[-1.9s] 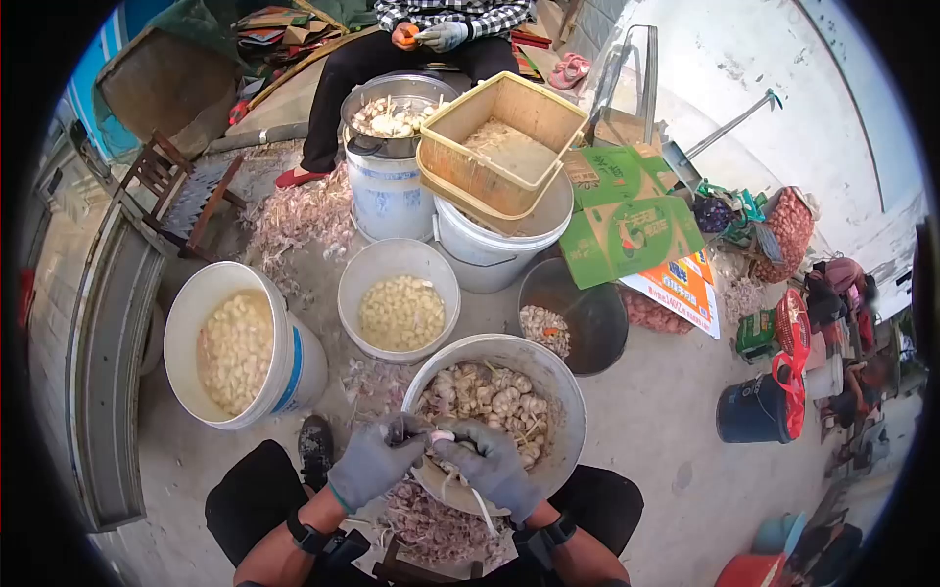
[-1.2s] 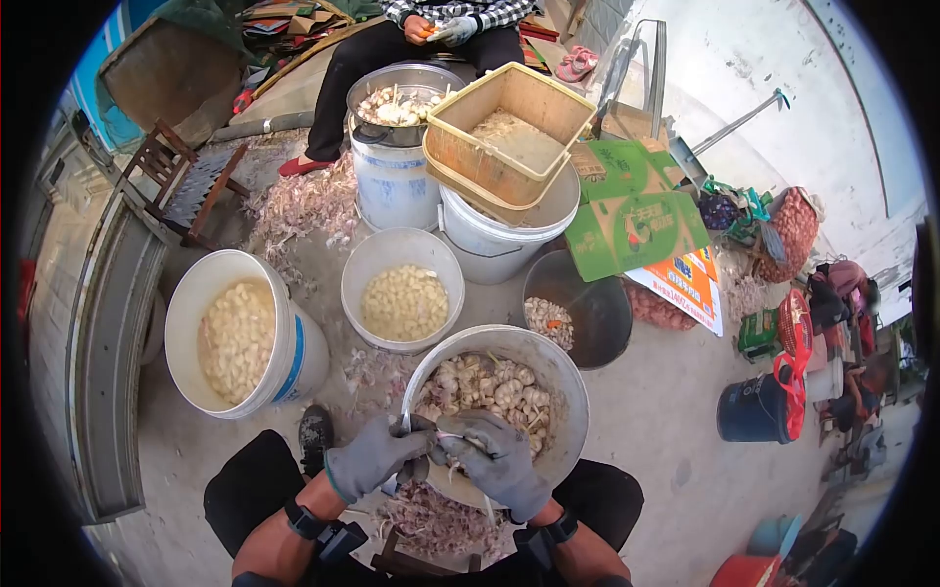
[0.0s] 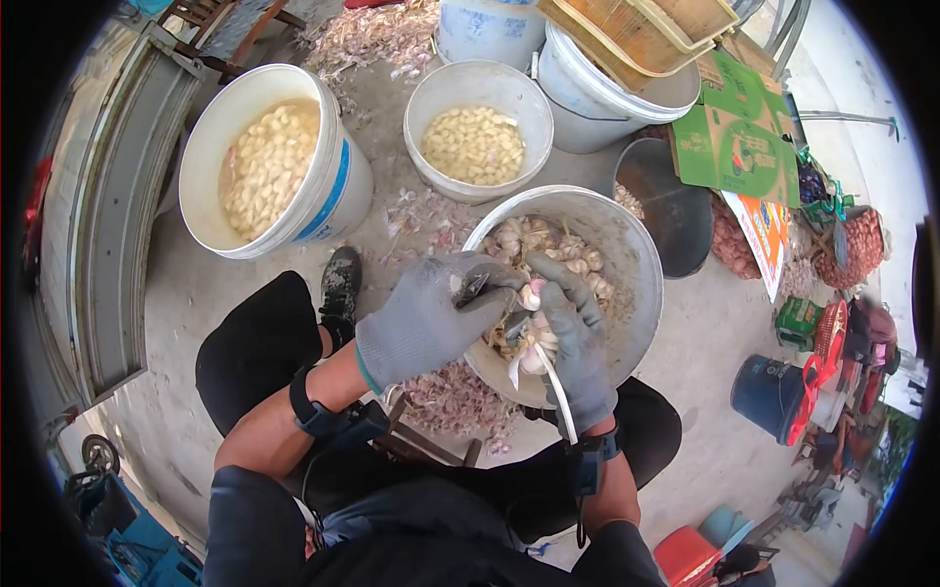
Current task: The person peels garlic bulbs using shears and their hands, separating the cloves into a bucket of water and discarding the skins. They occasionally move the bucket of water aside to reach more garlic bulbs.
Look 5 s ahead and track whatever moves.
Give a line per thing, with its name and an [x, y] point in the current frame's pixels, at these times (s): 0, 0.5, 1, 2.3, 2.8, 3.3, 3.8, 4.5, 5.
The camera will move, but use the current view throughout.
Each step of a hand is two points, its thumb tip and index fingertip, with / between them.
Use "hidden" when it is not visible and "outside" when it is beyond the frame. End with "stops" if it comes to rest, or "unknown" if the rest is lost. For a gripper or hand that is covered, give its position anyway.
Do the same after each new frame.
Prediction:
garlic bulb with long stem: [535, 338] [520, 338] [514, 337] [506, 334] [511, 334] [527, 333] [506, 337] [510, 352] [496, 340]
small metal garlic shears: [474, 289] [479, 292] [473, 279] [467, 279] [474, 285] [461, 275] [469, 280] [466, 285] [423, 262]
left hand: [504, 301]/[509, 280] [507, 307]/[499, 292] [496, 303]/[489, 297] [491, 302]/[487, 302] [495, 307]/[495, 294] [493, 300]/[495, 300] [500, 302]/[495, 302] [499, 314]/[494, 321] [457, 284]/[466, 289]
right hand: [547, 289]/[534, 262] [534, 290]/[520, 272] [525, 296]/[518, 272] [503, 321]/[506, 275] [510, 314]/[511, 271] [540, 293]/[518, 273] [510, 317]/[513, 276] [502, 339]/[510, 310] [513, 294]/[501, 272]

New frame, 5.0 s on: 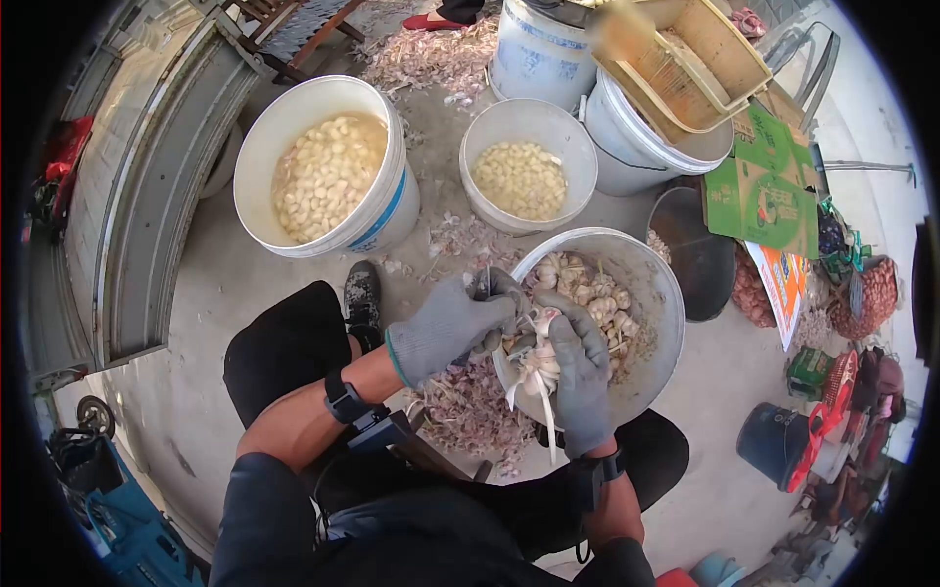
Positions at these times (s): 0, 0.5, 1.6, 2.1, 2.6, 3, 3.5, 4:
white bucket with blue label holding soaking garlic cloves: [325, 169] [325, 169] [334, 173] [374, 128] [370, 128] [365, 127] [401, 90] [396, 89]
garlic bulb with long stem: [539, 361] [517, 347] [376, 240] [452, 135] [455, 148] [458, 159] [430, 148] [428, 148]
small metal garlic shears: [483, 285] hidden hidden [346, 253] [271, 210] hidden hidden hidden
left hand: [513, 307]/[518, 313] [304, 198]/[323, 192] [300, 226]/[305, 213] [331, 202]/[356, 209] [261, 155]/[278, 166] [279, 148]/[288, 153] [314, 66]/[318, 72] [304, 88]/[312, 106]
right hand: [560, 321]/[548, 301] [520, 310]/[505, 302] [363, 235]/[372, 228] [434, 96]/[438, 97] [434, 99]/[449, 92] [436, 103]/[448, 96] [430, 102]/[447, 117] [427, 100]/[442, 117]

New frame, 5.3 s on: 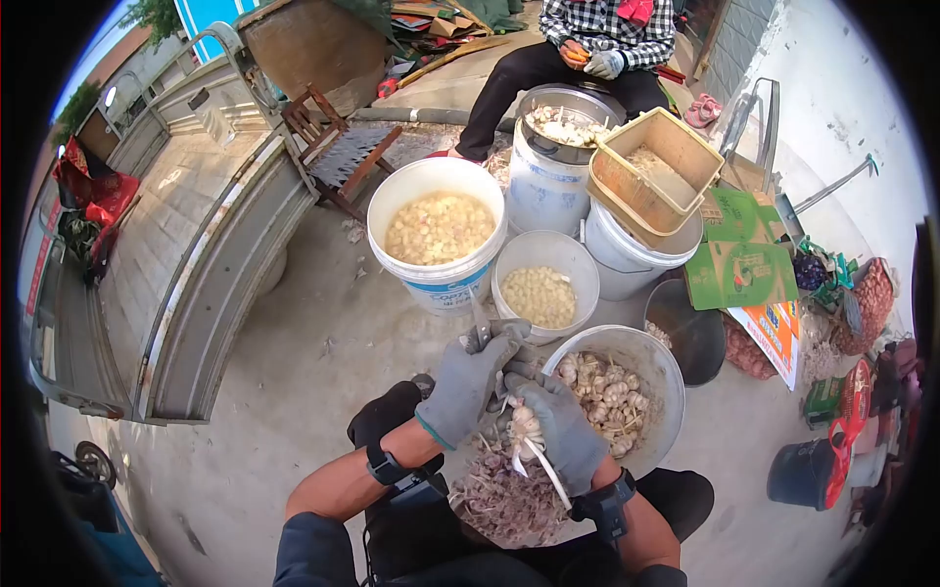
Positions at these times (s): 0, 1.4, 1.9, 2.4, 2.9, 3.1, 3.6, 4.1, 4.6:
garlic bulb with long stem: [524, 424] [632, 387] [606, 393] [594, 398] [585, 400] stops
small metal garlic shears: [479, 326] [615, 368] [581, 379] [576, 384] [565, 384] [557, 376] [565, 387] [553, 374] [563, 386]
left hand: [511, 334]/[524, 331] [630, 385]/[624, 368] [590, 389]/[584, 381] [584, 397]/[580, 389] [572, 396]/[570, 388] [567, 386]/[568, 378] [572, 398]/[572, 387] [563, 388]/[558, 390] [574, 396]/[570, 381]
right hand: [508, 410]/[499, 387] [626, 397]/[640, 362] [596, 402]/[609, 371] [587, 406]/[597, 375] [577, 405]/[584, 378] [583, 401]/[588, 378] stops

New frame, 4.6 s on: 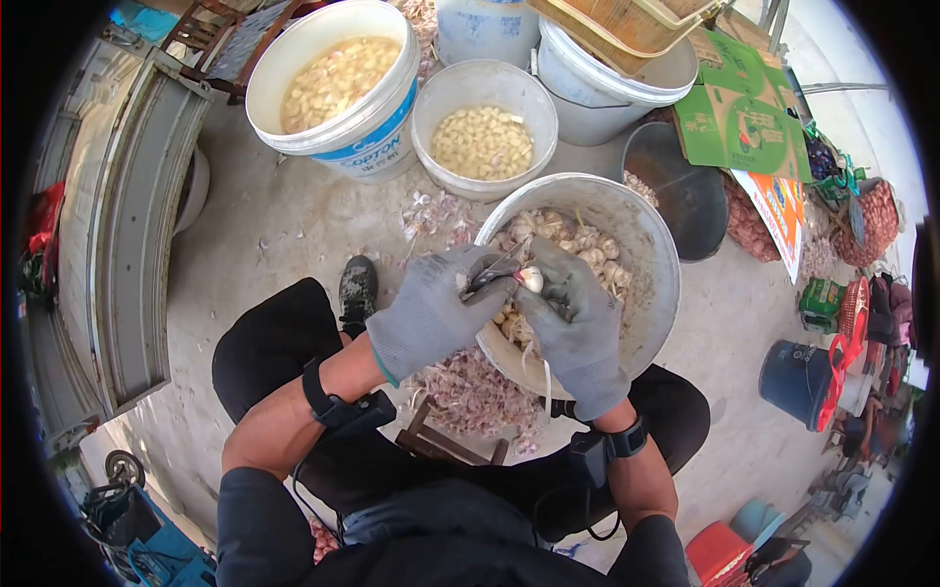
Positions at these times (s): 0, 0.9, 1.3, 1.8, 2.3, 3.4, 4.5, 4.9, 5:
garlic bulb with long stem: [530, 293] [554, 336] [559, 343] [562, 346] [549, 342] [552, 322] [552, 331] [537, 304] [532, 306]
small metal garlic shears: [491, 271] [516, 298] [520, 301] [523, 307] [524, 305] [486, 270] [476, 263] [479, 265] [484, 265]
left hand: [507, 288]/[503, 263] [495, 302]/[507, 276] [487, 306]/[516, 271] [491, 309]/[517, 279] [496, 316]/[518, 272] [509, 282]/[502, 293] [500, 296]/[493, 302] [496, 300]/[475, 300] [504, 291]/[491, 287]
right hand: [526, 293]/[534, 256] [540, 307]/[533, 270] [547, 308]/[542, 275] [547, 314]/[538, 285] [538, 317]/[534, 286] [549, 305]/[555, 266] [554, 291]/[552, 252] [543, 303]/[544, 261] [538, 304]/[540, 265]

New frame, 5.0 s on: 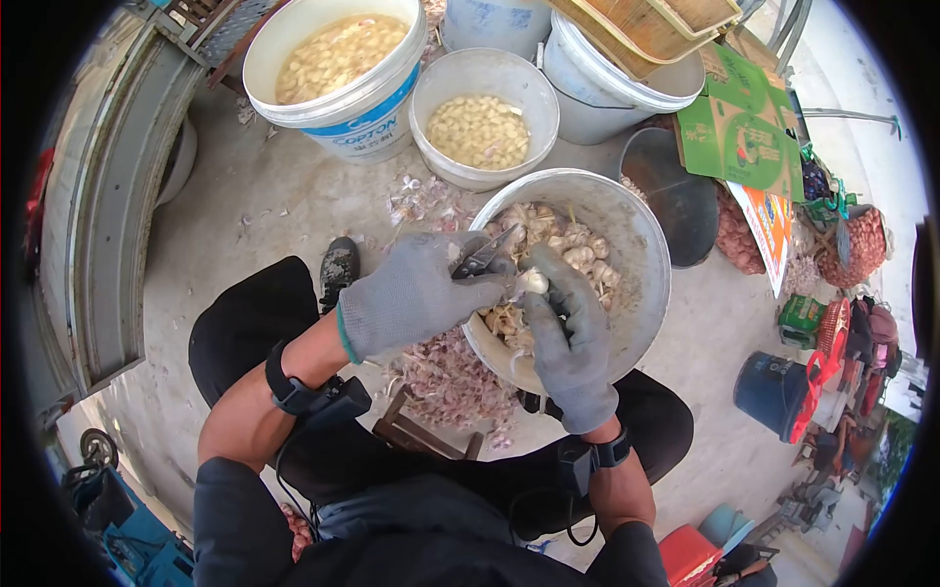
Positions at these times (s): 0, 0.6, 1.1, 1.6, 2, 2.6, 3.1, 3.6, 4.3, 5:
garlic bulb with long stem: [529, 301] [512, 317] [516, 325] [538, 330] [529, 337] [536, 343] [536, 339] [528, 336] [532, 316] [532, 310]
small metal garlic shears: [483, 255] [488, 263] [485, 260] [485, 263] [484, 256] [483, 245] [490, 276] [470, 253] [486, 276] [499, 316]
left hand: [504, 284]/[488, 279] [496, 302]/[487, 312] [495, 301]/[487, 305] [506, 286]/[494, 262] [503, 289]/[497, 290] [501, 278]/[495, 280] [509, 287]/[507, 265] [506, 276]/[516, 253] [505, 295]/[506, 262] [504, 304]/[521, 279]
right hand: [535, 300]/[540, 259] [525, 312]/[516, 278] [525, 311]/[514, 273] [542, 295]/[539, 257] [527, 301]/[520, 271] [533, 298]/[523, 267] [532, 296]/[531, 262] [520, 303]/[525, 276] [528, 309]/[536, 297] [534, 302]/[539, 289]

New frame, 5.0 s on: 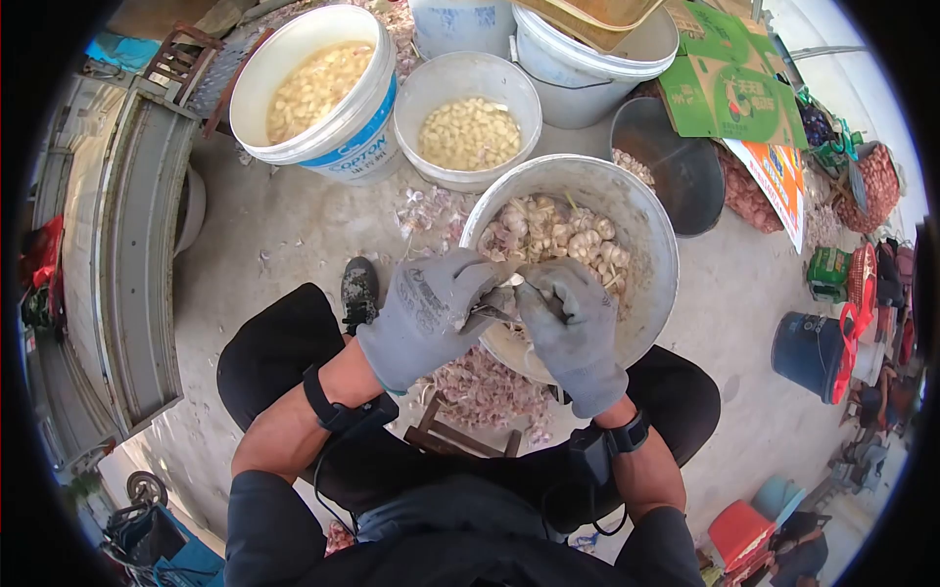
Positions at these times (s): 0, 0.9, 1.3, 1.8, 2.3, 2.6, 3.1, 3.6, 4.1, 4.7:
garlic bulb with long stem: [523, 301] [542, 337] [545, 344] [550, 346] [535, 305] [527, 309] [516, 315] [513, 308] [510, 304] [537, 343]
small metal garlic shears: [489, 311] [457, 262] [462, 276] [464, 293] [491, 314] [493, 312] [440, 268] [452, 274] [457, 260] [447, 254]
left hand: [494, 298]/[505, 271] [489, 279]/[499, 258] [479, 282]/[499, 258] [483, 293]/[511, 264] [476, 297]/[512, 266] [475, 296]/[507, 266] [473, 281]/[487, 246] [483, 286]/[500, 256] [498, 273]/[510, 250] [486, 269]/[501, 258]
right hand: [523, 292]/[526, 279] [536, 289]/[528, 267] [524, 299]/[514, 284] [530, 316]/[515, 296] [505, 307]/[520, 278] [513, 305]/[519, 280] [525, 293]/[525, 261] [514, 300]/[523, 275] [511, 305]/[522, 279] [517, 297]/[510, 286]

